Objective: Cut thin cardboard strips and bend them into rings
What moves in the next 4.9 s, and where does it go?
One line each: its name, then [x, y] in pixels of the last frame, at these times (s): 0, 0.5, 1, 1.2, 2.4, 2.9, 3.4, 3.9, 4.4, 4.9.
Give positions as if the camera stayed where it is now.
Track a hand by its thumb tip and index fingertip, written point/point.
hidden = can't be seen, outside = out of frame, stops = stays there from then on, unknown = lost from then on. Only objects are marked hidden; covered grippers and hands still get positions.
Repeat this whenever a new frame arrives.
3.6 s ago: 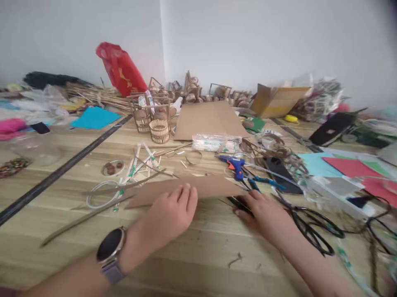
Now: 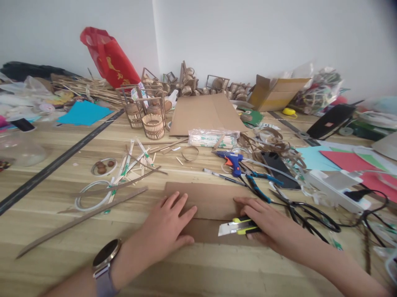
small brown cardboard sheet: [212, 212] [212, 210] [212, 203] stops
wide straight cardboard strip: [210, 210] [211, 209] [210, 201] [211, 201] [213, 211] [214, 211] stops
yellow and black utility knife: [243, 227] [247, 236] [245, 215] [236, 191] [227, 183] stops
left hand: [193, 239]/[196, 208] [190, 236]/[194, 206] [192, 226]/[194, 200] [187, 216]/[194, 200] [173, 216]/[181, 206] [168, 217]/[178, 208] [168, 216]/[179, 208] [168, 218]/[179, 210] stops
right hand: [251, 230]/[240, 222] [255, 239]/[245, 227] [249, 221]/[242, 211] [242, 201]/[234, 189] [244, 214]/[238, 205] [256, 214]/[246, 207] [258, 215]/[247, 206] [257, 217]/[248, 209] stops

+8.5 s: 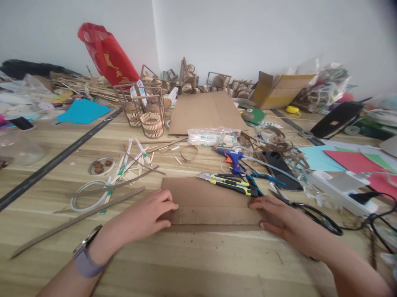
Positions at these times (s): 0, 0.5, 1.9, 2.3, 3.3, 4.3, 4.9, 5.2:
black and clear pen: [228, 176] [228, 176] [228, 176] [226, 175] [251, 152] [274, 232] [298, 243] [289, 235]
left hand: [165, 221]/[177, 211] [166, 222]/[183, 213] [204, 218]/[227, 216] stops
right hand: [259, 220]/[248, 211] [258, 219]/[248, 211] [254, 196]/[253, 202] [233, 178]/[232, 183] [237, 160]/[238, 157] [257, 220]/[252, 219] [270, 219]/[262, 205] [249, 222]/[247, 222]

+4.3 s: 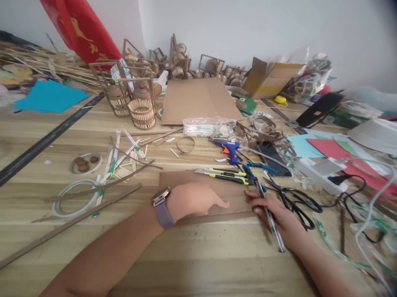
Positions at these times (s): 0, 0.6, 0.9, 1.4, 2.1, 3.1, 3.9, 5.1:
black and clear pen: [270, 216] [292, 224] [288, 221] [271, 231] [297, 224] [260, 229] [331, 229] [232, 251]
left hand: [204, 208]/[228, 206] [205, 208]/[228, 206] [205, 210]/[228, 206] [205, 208]/[229, 206] [204, 207]/[229, 207] [205, 208]/[229, 210] [203, 206]/[228, 207] [182, 205]/[207, 208]
right hand: [254, 207]/[249, 205] [267, 205]/[258, 192] [250, 211]/[247, 210] [231, 221]/[229, 223] [257, 213]/[256, 217] [225, 219]/[222, 223] [290, 213]/[286, 210] [214, 238]/[205, 234]

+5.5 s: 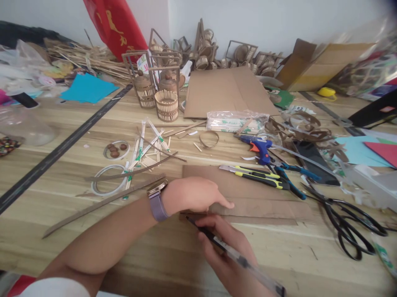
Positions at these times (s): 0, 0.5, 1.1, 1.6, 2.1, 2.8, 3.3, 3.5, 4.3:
black and clear pen: [232, 253] [220, 248] [267, 247] [318, 262] [223, 255] [269, 248] [355, 256] [329, 257] [302, 197]
left hand: [206, 203]/[232, 208] [208, 200]/[232, 208] [207, 201]/[232, 209] [205, 201]/[232, 208] [207, 201]/[233, 208] [207, 202]/[233, 209] [204, 199]/[232, 209] [204, 199]/[232, 208] [223, 217]/[228, 211]
right hand: [204, 233]/[195, 228] [197, 231]/[188, 224] [229, 227]/[224, 226] [275, 243]/[271, 242] [200, 235]/[190, 230] [230, 227]/[225, 227] [312, 237]/[312, 239] [278, 234]/[273, 232] [282, 192]/[276, 184]

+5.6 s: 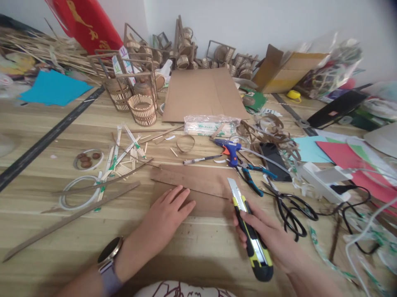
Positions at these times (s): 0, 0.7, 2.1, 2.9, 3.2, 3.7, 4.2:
small brown cardboard sheet: [202, 195] [199, 190] [200, 188] [196, 185] stops
yellow and black utility knife: [251, 231] [233, 238] [219, 206] [222, 208] [253, 210] [254, 208] hidden
left hand: [177, 210]/[192, 204] [172, 202]/[189, 197] [193, 181]/[193, 167] [200, 187]/[198, 167] stops
right hand: [238, 208]/[234, 213] [225, 237]/[215, 209] [218, 207]/[214, 209] [208, 207]/[208, 207] [218, 205]/[206, 205] [219, 204]/[208, 206] unknown

